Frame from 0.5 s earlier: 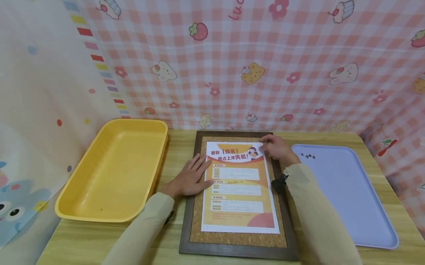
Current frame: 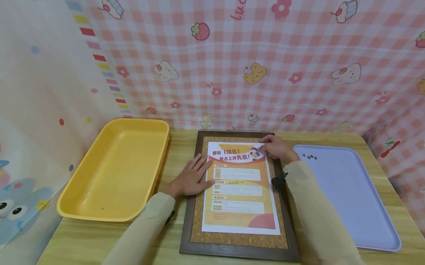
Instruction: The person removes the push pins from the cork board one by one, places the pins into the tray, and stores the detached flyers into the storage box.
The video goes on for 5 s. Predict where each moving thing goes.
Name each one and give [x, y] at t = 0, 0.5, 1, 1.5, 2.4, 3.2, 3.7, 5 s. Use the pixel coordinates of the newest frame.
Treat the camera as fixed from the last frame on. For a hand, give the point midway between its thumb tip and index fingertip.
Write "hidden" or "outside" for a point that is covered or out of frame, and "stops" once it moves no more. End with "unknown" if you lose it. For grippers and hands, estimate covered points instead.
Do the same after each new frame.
orange and white printed flyer: [239, 184] [239, 184] [239, 186] [239, 183] [240, 180] [240, 177] [236, 172] [216, 167]
right hand: [256, 145] [259, 145] [260, 144] [257, 159] [261, 161] [262, 157] [259, 154] [241, 149]

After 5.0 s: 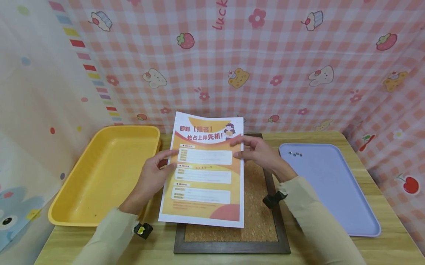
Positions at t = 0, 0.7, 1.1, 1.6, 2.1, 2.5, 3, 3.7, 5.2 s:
orange and white printed flyer: [206, 167] [191, 163] [183, 161] [164, 161] [145, 164] [130, 165] [111, 168] [105, 168] [109, 171]
left hand: [178, 157] [165, 151] [156, 151] [140, 149] [122, 151] [108, 150] [90, 152] [84, 154] unknown
right hand: [229, 148] [216, 143] [207, 141] [193, 142] [174, 146] [159, 147] [141, 150] [134, 155] [135, 158]

